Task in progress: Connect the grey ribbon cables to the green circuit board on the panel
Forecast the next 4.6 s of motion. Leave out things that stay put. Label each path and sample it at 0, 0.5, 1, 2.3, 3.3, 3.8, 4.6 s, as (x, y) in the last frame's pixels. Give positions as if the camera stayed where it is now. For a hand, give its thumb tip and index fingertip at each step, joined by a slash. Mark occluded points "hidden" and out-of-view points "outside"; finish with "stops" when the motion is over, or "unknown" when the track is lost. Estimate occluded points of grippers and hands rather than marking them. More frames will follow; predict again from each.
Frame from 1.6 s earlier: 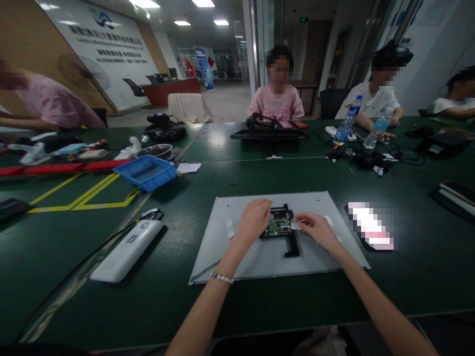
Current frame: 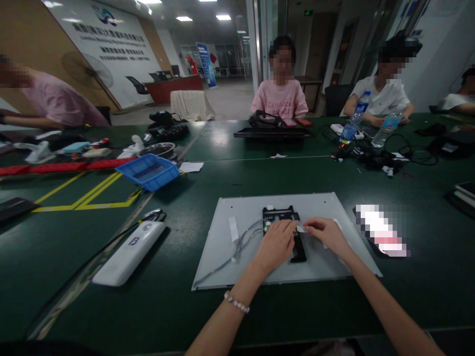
short white tape strip: (301, 228) (299, 227) (299, 227) (300, 227) (309, 229) (318, 225) (317, 226)
left hand: (292, 236)/(300, 224) (294, 241)/(302, 233) (295, 241)/(302, 233) (291, 238)/(300, 228) (289, 237)/(297, 226) (284, 231)/(289, 221) (271, 210)/(272, 213)
right hand: (308, 228)/(303, 226) (306, 230)/(301, 229) (305, 231)/(299, 231) (306, 231)/(301, 227) (314, 226)/(311, 226) (324, 223)/(320, 219) (320, 223)/(316, 223)

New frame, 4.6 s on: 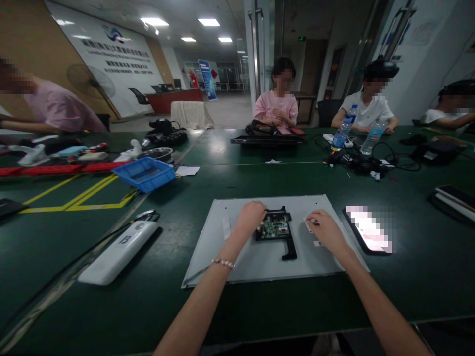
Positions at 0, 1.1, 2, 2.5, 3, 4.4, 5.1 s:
small white tape piece: hidden (274, 200) (272, 201) (272, 201) (272, 201) (272, 201) (295, 206)
left hand: (264, 210)/(265, 213) (273, 203)/(273, 201) (265, 238)/(262, 204) stops
right hand: (310, 222)/(307, 223) (310, 224)/(305, 216) (308, 224)/(301, 216) (308, 219)/(304, 220) (295, 208)/(290, 206) (307, 220)/(301, 218) (300, 210)/(299, 213)

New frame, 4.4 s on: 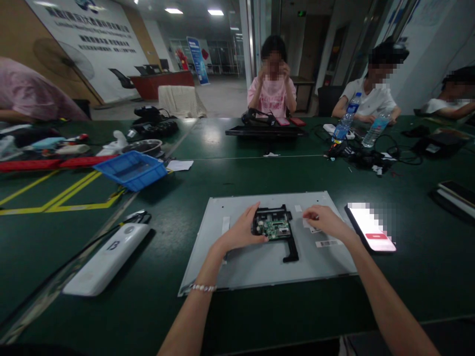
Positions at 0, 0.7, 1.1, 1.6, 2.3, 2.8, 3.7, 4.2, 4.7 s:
small white tape piece: (298, 208) (297, 207) hidden hidden (276, 207) (276, 207) (290, 206) (297, 206) hidden
right hand: (309, 221)/(303, 219) (302, 210)/(300, 213) (283, 208)/(282, 210) (280, 209)/(279, 211) (311, 216)/(309, 209) (309, 219)/(305, 219) (298, 204)/(294, 204) (302, 210)/(298, 208) (270, 207)/(271, 209)

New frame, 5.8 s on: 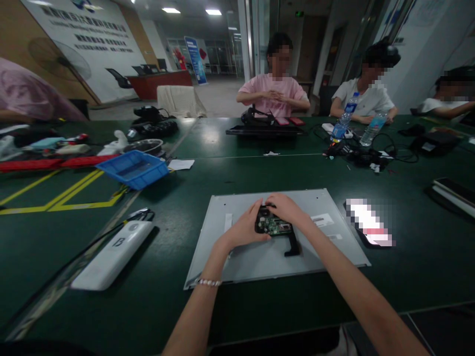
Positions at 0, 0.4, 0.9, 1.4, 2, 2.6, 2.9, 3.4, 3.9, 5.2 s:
small white tape piece: (263, 203) (265, 203) (265, 203) hidden hidden hidden hidden (291, 197) (279, 202) (279, 202)
left hand: (268, 238)/(263, 198) (268, 238)/(263, 199) (269, 225)/(263, 199) (264, 206)/(268, 206) (266, 205)/(268, 208) (266, 203)/(268, 205) (267, 201)/(267, 207) (291, 196)/(292, 198) (275, 211)/(272, 190) (271, 235)/(262, 197)
right hand: (269, 207)/(265, 207) (293, 207)/(288, 201) (311, 220)/(307, 215) (308, 222)/(302, 218) (307, 225)/(303, 219) (309, 223)/(304, 218) (309, 221)/(304, 216) (308, 219)/(304, 215) (304, 210)/(300, 203) (284, 204)/(280, 206)

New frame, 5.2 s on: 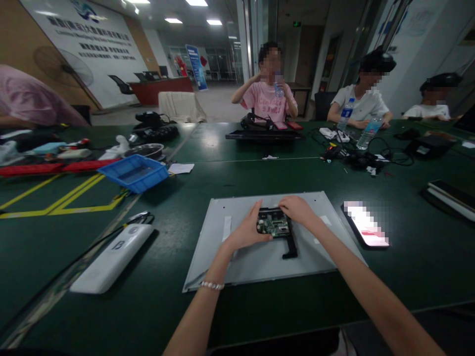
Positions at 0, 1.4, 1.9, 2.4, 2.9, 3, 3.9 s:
short white tape strip: hidden (306, 221) (298, 223) (296, 226) stops
left hand: (270, 237)/(261, 200) (273, 238)/(268, 199) (280, 231)/(282, 206) (288, 234)/(296, 226) (288, 233)/(295, 227) (288, 234)/(295, 226) (287, 230)/(293, 221)
right hand: (282, 207)/(279, 209) (311, 224)/(307, 222) (304, 223)/(300, 222) (300, 224)/(295, 224) stops

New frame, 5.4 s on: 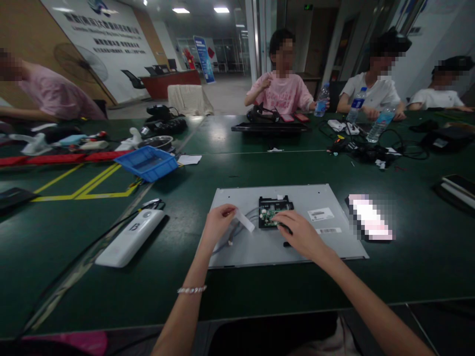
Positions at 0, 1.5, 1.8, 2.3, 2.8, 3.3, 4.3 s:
short white tape strip: hidden (295, 218) (295, 218) (295, 218) (296, 217) (297, 217) (306, 215)
long white tape strip: (244, 221) (243, 220) (243, 221) (245, 222) (244, 220) (241, 213) (234, 211)
grey ribbon cables: (233, 233) (247, 221) stops
left hand: (235, 213)/(238, 212) (243, 226)/(247, 224) (244, 226)/(245, 219) (244, 226)/(244, 217) (239, 223)/(242, 220) (244, 226)/(251, 221) (276, 200)/(277, 199)
right hand: (282, 227)/(271, 220) (249, 259)/(245, 241) (247, 258)/(246, 244) (250, 252)/(252, 254) (281, 222)/(276, 221) (298, 221)/(293, 213) (306, 219)/(302, 214)

